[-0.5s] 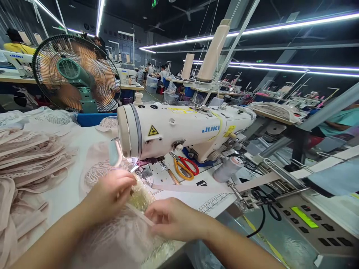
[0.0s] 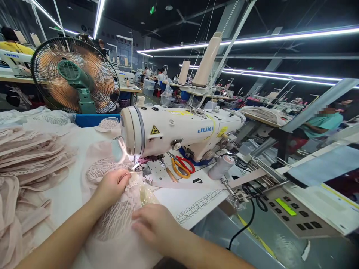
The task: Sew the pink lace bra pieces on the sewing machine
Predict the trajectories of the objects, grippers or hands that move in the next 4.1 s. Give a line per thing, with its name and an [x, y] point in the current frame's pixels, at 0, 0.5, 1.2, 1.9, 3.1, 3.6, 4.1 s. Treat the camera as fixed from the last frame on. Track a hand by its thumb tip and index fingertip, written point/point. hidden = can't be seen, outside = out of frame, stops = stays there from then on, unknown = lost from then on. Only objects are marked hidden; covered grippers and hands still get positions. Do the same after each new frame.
pink lace bra piece: [121, 220] [130, 218] [133, 212] [135, 201] [127, 189] [125, 183] [121, 175]
left hand: [129, 174]/[128, 181] [125, 184]/[129, 185] [128, 173]/[130, 174] [116, 206]/[121, 176] unknown
right hand: [135, 224]/[131, 216] [145, 204]/[145, 211] [145, 194]/[144, 196] [153, 200]/[147, 196] [155, 201]/[142, 184] [156, 200]/[144, 186] [173, 216]/[164, 215]

